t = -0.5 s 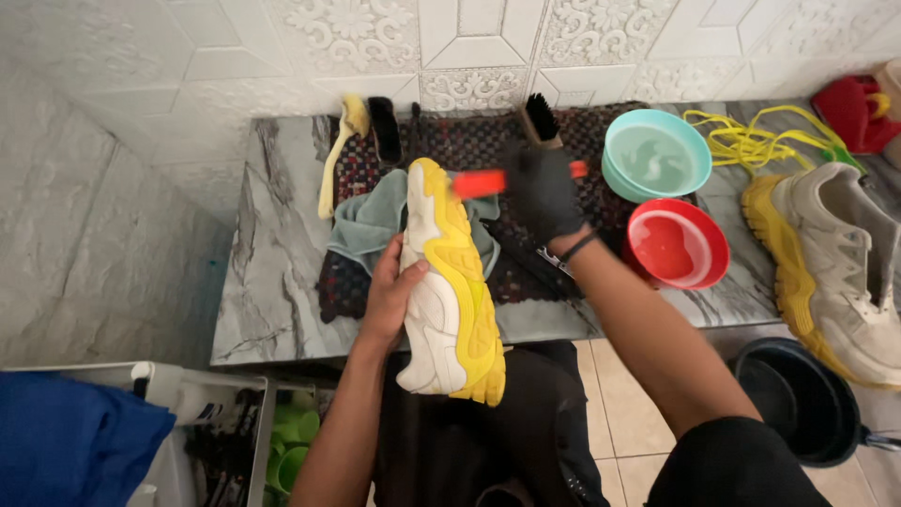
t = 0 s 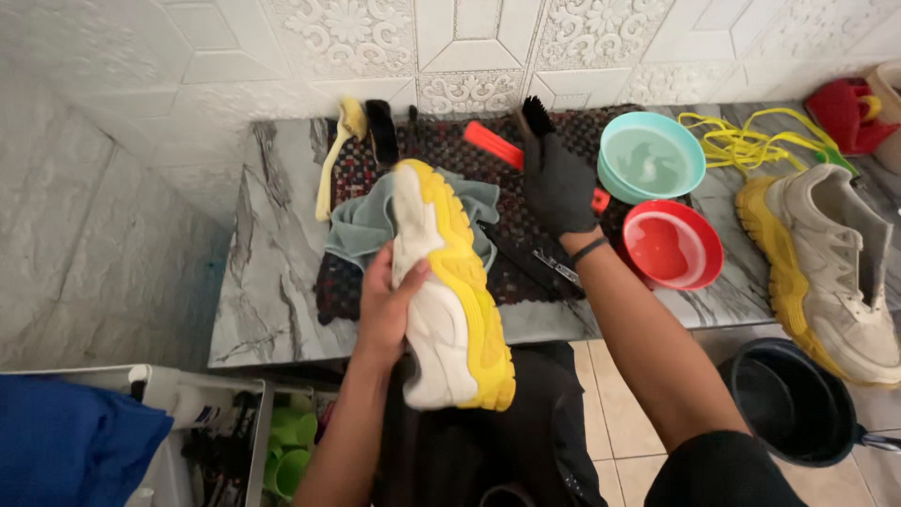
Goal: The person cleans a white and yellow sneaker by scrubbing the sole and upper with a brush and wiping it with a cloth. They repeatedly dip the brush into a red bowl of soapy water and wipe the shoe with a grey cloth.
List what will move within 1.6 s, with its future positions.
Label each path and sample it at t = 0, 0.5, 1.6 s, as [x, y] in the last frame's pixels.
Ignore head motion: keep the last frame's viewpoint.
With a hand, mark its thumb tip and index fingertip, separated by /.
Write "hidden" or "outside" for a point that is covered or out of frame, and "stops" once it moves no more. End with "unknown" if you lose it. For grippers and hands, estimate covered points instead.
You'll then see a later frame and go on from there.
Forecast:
white and yellow sneaker: [448, 292] [355, 304] [364, 291]
red-handled brush: [532, 163] [524, 189] [524, 189]
grey cloth: [380, 225] [418, 231] [429, 268]
left hand: [427, 274]/[420, 249] [370, 316]/[346, 309] [404, 332]/[378, 335]
right hand: [531, 156]/[542, 171] [445, 234]/[444, 210] [437, 328]/[436, 272]

